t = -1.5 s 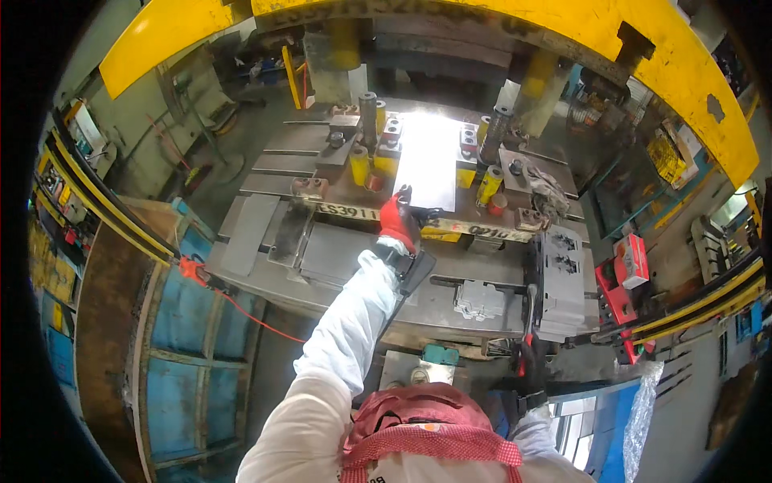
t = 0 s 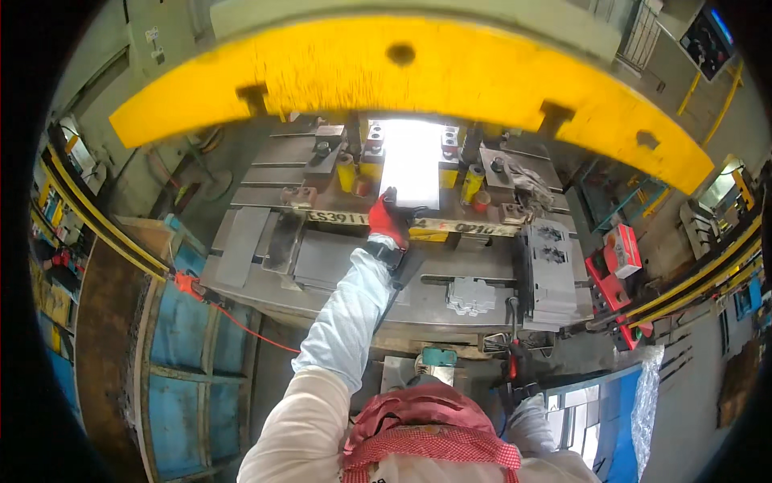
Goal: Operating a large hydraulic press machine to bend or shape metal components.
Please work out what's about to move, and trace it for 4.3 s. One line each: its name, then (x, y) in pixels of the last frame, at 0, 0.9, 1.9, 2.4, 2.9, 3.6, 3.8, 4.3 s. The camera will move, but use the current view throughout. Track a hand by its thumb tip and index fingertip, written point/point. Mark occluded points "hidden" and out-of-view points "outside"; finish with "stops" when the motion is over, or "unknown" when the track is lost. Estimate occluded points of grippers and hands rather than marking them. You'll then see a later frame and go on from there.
red-handled magnetic pickup tool: (514, 341) (517, 337) (506, 303) (496, 326) (513, 335) (511, 343) stops
stamped metal blank: hidden hidden (475, 249) (468, 295) stops
left hand: (390, 190)/(399, 188) (389, 185)/(400, 185) (385, 196)/(395, 190) (388, 176)/(396, 172) (387, 169)/(395, 167) (319, 244)/(308, 232) (278, 300)/(254, 291) (294, 314)/(288, 293)
right hand: (513, 345)/(509, 344) (514, 345)/(521, 332) (503, 324)/(502, 299) (496, 349)/(495, 339) (508, 354)/(504, 351) (506, 359)/(505, 353) (505, 359)/(503, 355) (509, 355)/(497, 358)

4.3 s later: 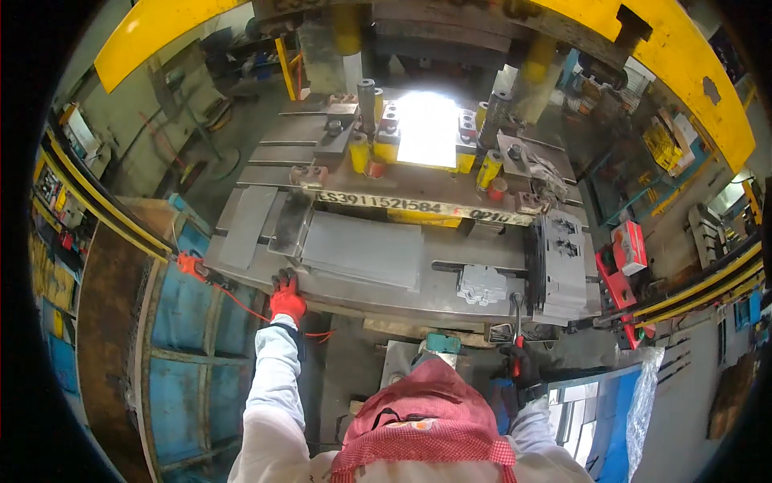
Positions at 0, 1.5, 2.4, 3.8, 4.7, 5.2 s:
red-handled magnetic pickup tool: (519, 334) (517, 334) (474, 159) (478, 289) (468, 175) (467, 176)
rectangular metal sheet: (427, 130) (427, 130) (427, 130) (399, 268) (425, 153) (422, 153)
left hand: (299, 296)/(293, 275) (297, 294)/(290, 272) (293, 298)/(275, 279) (370, 225)/(381, 210) (410, 188)/(434, 183) (419, 187)/(434, 186)
right hand: (516, 347)/(505, 350) (511, 347)/(506, 347) (472, 165)/(465, 162) (510, 325)/(498, 287) (468, 203)/(463, 178) (472, 189)/(463, 175)

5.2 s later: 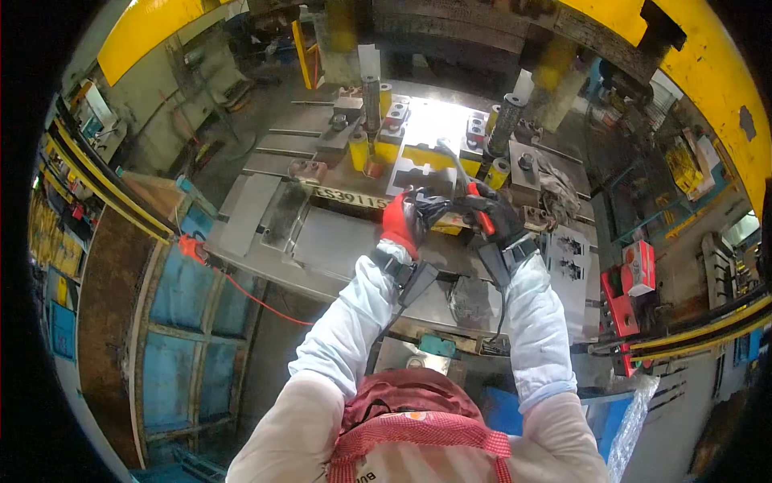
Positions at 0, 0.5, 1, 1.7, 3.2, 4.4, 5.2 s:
red-handled magnetic pickup tool: (468, 185) (517, 346) (511, 352) (514, 354) (511, 355) (500, 258) (501, 325)
rectangular metal sheet: (428, 155) (432, 150) (437, 149) (436, 146) (433, 151) (362, 235) hidden
stamped metal blank: hidden hidden hidden hidden hidden (454, 186) (476, 297)
left hand: (417, 192)/(434, 192) (432, 200)/(438, 193) (422, 187)/(436, 190) (436, 196)/(444, 194) (438, 196)/(443, 195) (318, 272)/(337, 253) (248, 324)/(258, 320)
right hand: (471, 199)/(465, 183) (507, 358)/(511, 347) (505, 361)/(504, 354) (509, 362)/(502, 360) (507, 361)/(503, 357) (503, 284)/(493, 262) (495, 345)/(500, 320)

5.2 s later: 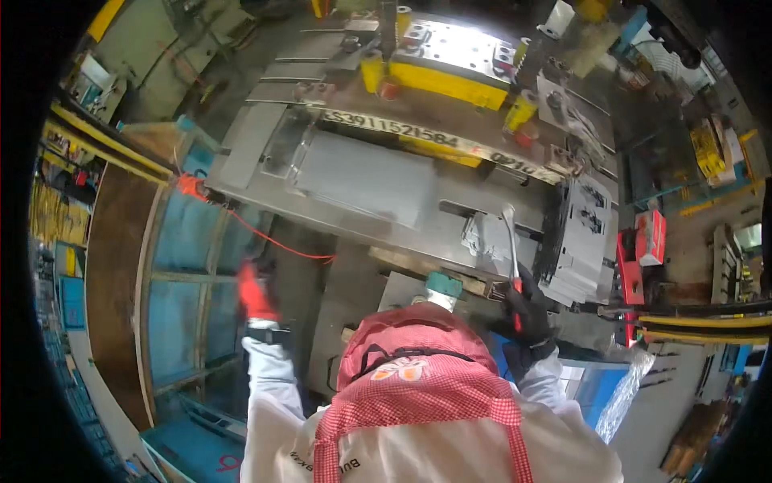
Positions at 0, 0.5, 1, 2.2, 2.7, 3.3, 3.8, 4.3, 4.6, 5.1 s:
red-handled magnetic pickup tool: (515, 270) (460, 210) (491, 269) (525, 212) (517, 306) (518, 307) (517, 305) (516, 305) (518, 306) (543, 246)
rectangular metal sheet: (365, 180) (361, 174) (419, 143) (452, 78) (453, 76) (455, 74) (452, 72) (455, 118) (453, 73) (453, 75)
left hand: (248, 260)/(259, 255) (381, 244)/(383, 222) (400, 201)/(405, 180) (422, 103)/(432, 98) (424, 101)/(438, 98) (424, 99)/(438, 96) (421, 95)/(440, 96) (442, 119)/(442, 115) (424, 97)/(440, 98) (422, 100)/(436, 96)
right hand: (508, 291)/(514, 265) (466, 235)/(460, 208) (493, 306)/(490, 264) (515, 238)/(521, 210) (514, 314)/(511, 310) (514, 313)/(511, 312) (513, 313)/(508, 314) (514, 313)/(509, 311) (515, 313)/(507, 313) (526, 274)/(547, 247)

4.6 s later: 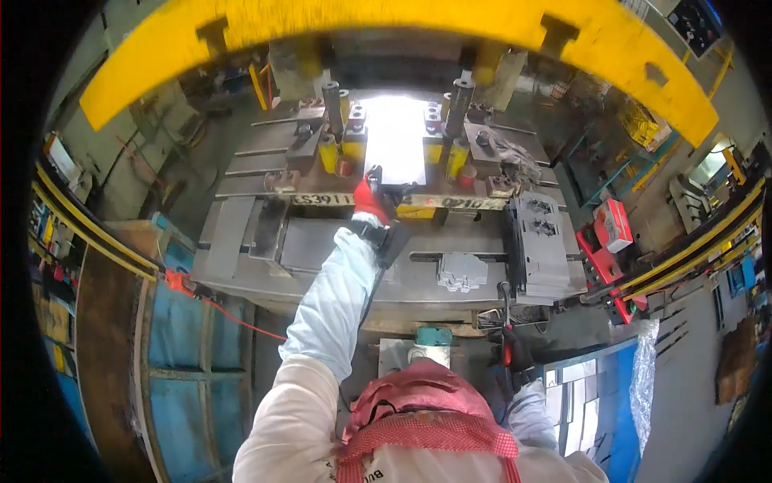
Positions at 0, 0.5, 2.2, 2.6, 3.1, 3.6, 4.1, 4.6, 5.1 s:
red-handled magnetic pickup tool: (507, 324) (507, 259) (512, 317) (509, 320) (511, 318) stops
left hand: (376, 167)/(389, 165) (375, 171)/(385, 164) (378, 151)/(386, 145) (278, 265)/(253, 259) (298, 303)/(287, 283) (291, 302)/(285, 282) stops
right hand: (506, 330)/(500, 333) (502, 287)/(512, 259) (508, 337)/(504, 335) (508, 329)/(504, 331) (512, 324)/(507, 327) (510, 323)/(505, 326) (507, 324)/(505, 325) (507, 323)/(506, 322) (514, 318)/(512, 314)

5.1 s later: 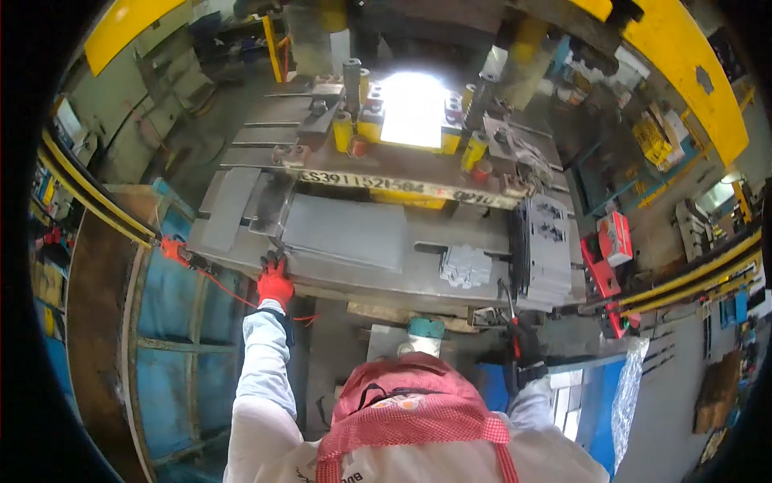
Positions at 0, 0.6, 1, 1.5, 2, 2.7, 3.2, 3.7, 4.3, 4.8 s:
red-handled magnetic pickup tool: (513, 318) (450, 132) (505, 276) (517, 265) (465, 269) (456, 147) (513, 268) (505, 320) stops
rectangular metal sheet: (413, 111) (413, 111) (411, 114) (391, 141) (402, 243) (409, 132) (410, 131) (412, 129) (411, 129) (415, 154)
stamped metal blank: hidden hidden (472, 222) (467, 266) stops
left hand: (288, 281)/(283, 258) (296, 268)/(269, 247) (411, 168)/(412, 156) (346, 157)/(347, 147) (383, 152)/(398, 146) (392, 160)/(410, 157) stops
right hand: (513, 320)/(510, 315) (444, 121)/(435, 123) (502, 293)/(502, 272) (517, 309)/(519, 271) (478, 303)/(462, 262) (460, 153)/(450, 147) (506, 284)/(516, 259) (502, 325)/(500, 321) stops

